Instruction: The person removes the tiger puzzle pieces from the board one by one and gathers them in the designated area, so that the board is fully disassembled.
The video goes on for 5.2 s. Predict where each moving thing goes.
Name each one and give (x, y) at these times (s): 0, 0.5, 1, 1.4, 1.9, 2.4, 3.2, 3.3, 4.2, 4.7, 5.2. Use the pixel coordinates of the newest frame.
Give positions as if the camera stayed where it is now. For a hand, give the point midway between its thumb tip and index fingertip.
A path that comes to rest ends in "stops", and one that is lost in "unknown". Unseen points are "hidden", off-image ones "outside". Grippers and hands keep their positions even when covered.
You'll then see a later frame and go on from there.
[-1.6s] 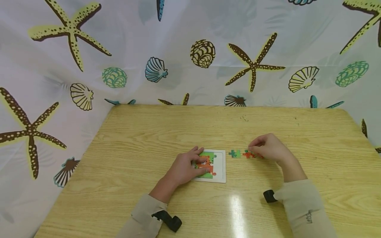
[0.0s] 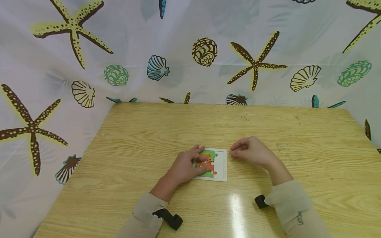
green puzzle piece with orange tiger ear: (209, 155) (209, 155) (209, 155) (209, 155) (209, 155) (209, 153) (212, 153) (213, 153) (217, 153) (219, 155) (220, 157)
right hand: (217, 149) (213, 150) (208, 151) (205, 151) (204, 150) (203, 149) (207, 148) (207, 148) (210, 147) (210, 148) (211, 150)

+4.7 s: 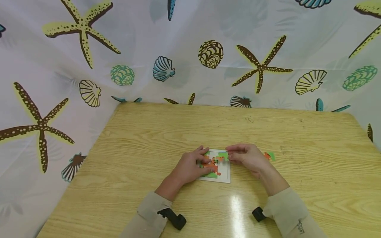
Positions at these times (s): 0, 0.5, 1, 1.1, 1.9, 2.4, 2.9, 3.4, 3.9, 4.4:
green puzzle piece with orange tiger ear: (223, 156) (224, 158) (226, 159) (227, 159) (233, 160) (236, 160) (240, 162) (242, 162) stops
right hand: (214, 149) (215, 151) (216, 152) (216, 152) (221, 152) (225, 152) (228, 154) (229, 155) stops

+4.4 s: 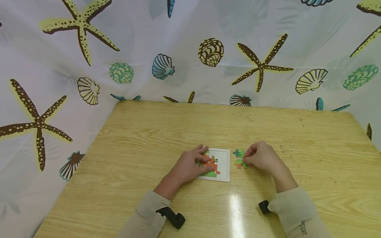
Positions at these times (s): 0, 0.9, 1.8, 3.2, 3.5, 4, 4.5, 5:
right hand: (229, 156) (227, 156) (222, 153) (207, 152) (205, 153) stops

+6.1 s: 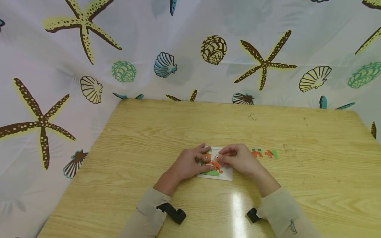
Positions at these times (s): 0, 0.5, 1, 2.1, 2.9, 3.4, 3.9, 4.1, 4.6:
orange tiger face puzzle piece: (217, 161) (217, 162) (219, 161) (226, 161) (230, 162) (234, 161) (238, 161) (240, 161) (245, 158)
right hand: (207, 152) (208, 152) (209, 152) (217, 154) (221, 155) (224, 155) (228, 154) (230, 154) (233, 151)

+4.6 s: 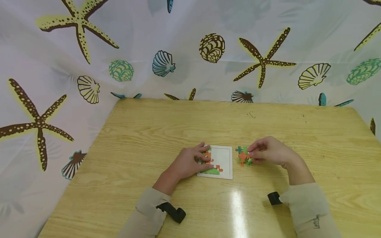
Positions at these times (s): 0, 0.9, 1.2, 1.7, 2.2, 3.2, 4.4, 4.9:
orange tiger face puzzle piece: (245, 157) (254, 158) (256, 158) (259, 160) (260, 161) (261, 162) (264, 161) (264, 161)
right hand: (233, 150) (241, 151) (243, 152) (245, 152) (246, 154) (248, 155) (237, 146) (234, 147)

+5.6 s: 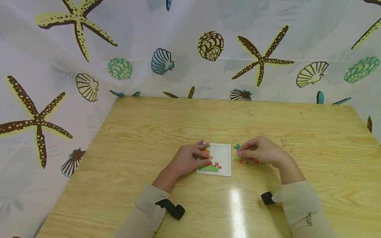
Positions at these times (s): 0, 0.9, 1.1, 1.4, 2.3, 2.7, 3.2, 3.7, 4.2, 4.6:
right hand: (224, 150) (213, 154) (210, 156) (209, 157) (206, 156) (205, 160) (208, 160) (204, 166) (206, 163) (207, 159)

